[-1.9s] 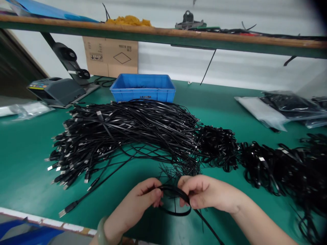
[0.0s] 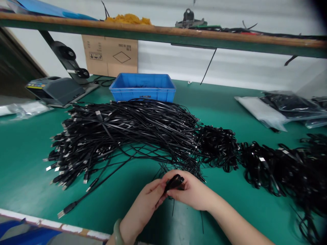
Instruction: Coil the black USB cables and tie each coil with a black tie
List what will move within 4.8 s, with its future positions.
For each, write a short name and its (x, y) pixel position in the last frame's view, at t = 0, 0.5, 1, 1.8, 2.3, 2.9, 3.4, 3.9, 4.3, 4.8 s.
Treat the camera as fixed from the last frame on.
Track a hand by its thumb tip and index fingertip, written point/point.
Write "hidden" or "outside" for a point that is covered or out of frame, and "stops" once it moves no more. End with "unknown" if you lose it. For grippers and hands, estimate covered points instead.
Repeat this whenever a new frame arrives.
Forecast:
black USB cable: (171, 185) (164, 181) (168, 185) (168, 182) (228, 129) hidden hidden hidden hidden hidden
black USB cable: hidden hidden hidden hidden hidden (156, 132) (219, 209) (185, 146) (159, 181) (165, 192)
black twist tie: (167, 191) (166, 180) (169, 182) (171, 185) hidden hidden hidden hidden hidden hidden
left hand: (170, 182)/(169, 192) (158, 179)/(168, 186) (168, 192)/(175, 209) (164, 185)/(170, 206) (172, 188)/(179, 193) (158, 183)/(161, 176) (168, 192)/(168, 199) (137, 194)/(140, 201) (155, 193)/(165, 185) (162, 202)/(164, 217)
right hand: (170, 195)/(161, 185) (170, 178)/(165, 182) (172, 180)/(171, 186) (174, 184)/(172, 190) (228, 133)/(220, 127) (165, 142)/(164, 143) unknown

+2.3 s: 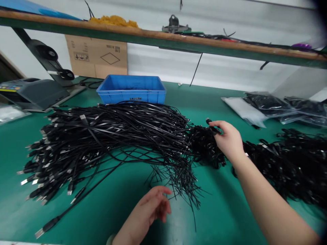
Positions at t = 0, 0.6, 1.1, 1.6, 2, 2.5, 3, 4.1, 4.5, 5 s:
black USB cable: hidden (147, 135) (206, 207) (174, 148) (150, 185) (155, 196) (153, 202) (163, 208) (159, 206) (136, 190)
left hand: (163, 191)/(171, 195) (149, 187)/(152, 179) (157, 195)/(158, 203) (126, 201)/(130, 209) (146, 198)/(156, 188) (152, 207)/(154, 223) (146, 209)/(151, 226) (166, 210)/(175, 215) (161, 203)/(169, 208) (143, 191)/(143, 199)
right hand: (215, 133)/(208, 128) (156, 145)/(155, 146) unknown

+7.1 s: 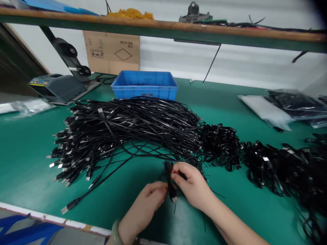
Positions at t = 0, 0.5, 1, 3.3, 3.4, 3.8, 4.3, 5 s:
black USB cable: (170, 181) (172, 192) (187, 162) hidden hidden hidden hidden hidden
black USB cable: hidden hidden hidden (188, 138) (201, 119) (166, 171) (175, 198) (169, 185)
left hand: (165, 188)/(172, 197) (162, 185)/(169, 176) (169, 183)/(182, 192) (152, 159)/(155, 160) (145, 155)/(149, 155) (161, 177)/(169, 172) (172, 224)/(172, 223) (156, 171)/(158, 176)
right hand: (172, 176)/(170, 182) (170, 181)/(172, 185) (192, 165)/(195, 151) unknown

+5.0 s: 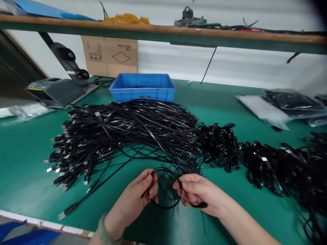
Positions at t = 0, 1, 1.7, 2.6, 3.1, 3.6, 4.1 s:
black USB cable: (167, 189) (171, 189) (155, 177) (169, 184) (168, 204) (166, 194) (171, 195)
black twist tie: hidden hidden (169, 176) (165, 188) (166, 192) (168, 188) (170, 189)
left hand: (153, 174)/(156, 180) (171, 194)/(167, 209) (159, 181)/(156, 191) (166, 180)/(164, 198) (156, 178)/(166, 182) (157, 193)/(171, 177) (161, 192)/(168, 187)
right hand: (182, 183)/(174, 188) (171, 180)/(174, 180) (171, 177)/(172, 174) (167, 189)/(165, 191) (171, 188)/(170, 196) (168, 190)/(173, 197) (168, 190)/(171, 196)

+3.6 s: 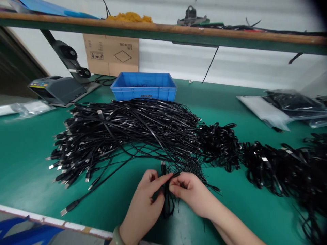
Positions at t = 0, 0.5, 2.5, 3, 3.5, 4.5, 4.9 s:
black USB cable: hidden hidden (195, 171) (169, 186) (175, 202) (150, 183) (149, 179)
left hand: (158, 190)/(172, 175) (162, 190)/(169, 185) (129, 207)/(132, 222) (167, 199)/(173, 207) (162, 187)/(160, 198) (156, 181)/(157, 188) (155, 180)/(156, 186)
right hand: (169, 188)/(174, 195) (169, 187)/(172, 193) (266, 145)/(262, 142) (181, 188)/(174, 182) (187, 202)/(176, 191) (172, 167)/(171, 170) (171, 170)/(171, 172)

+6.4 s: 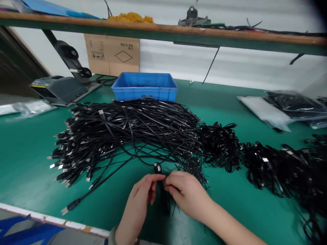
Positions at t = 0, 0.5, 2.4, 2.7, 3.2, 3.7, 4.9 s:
black USB cable: (162, 187) (169, 192) hidden hidden hidden hidden hidden
black USB cable: hidden hidden (149, 143) (164, 182) (172, 200) (159, 188) (169, 187)
black twist tie: hidden hidden hidden hidden hidden (168, 174) (165, 193)
left hand: (154, 176)/(163, 180) (163, 188)/(167, 180) (89, 193)/(103, 196) (165, 193)/(172, 197) (161, 185)/(157, 197) (164, 186)/(166, 193) (166, 182)/(163, 197)
right hand: (170, 185)/(165, 191) (170, 187)/(170, 191) (236, 147)/(233, 146) (180, 194)/(171, 187) (186, 200)/(178, 192) (169, 175)/(170, 176) (167, 200)/(158, 182)

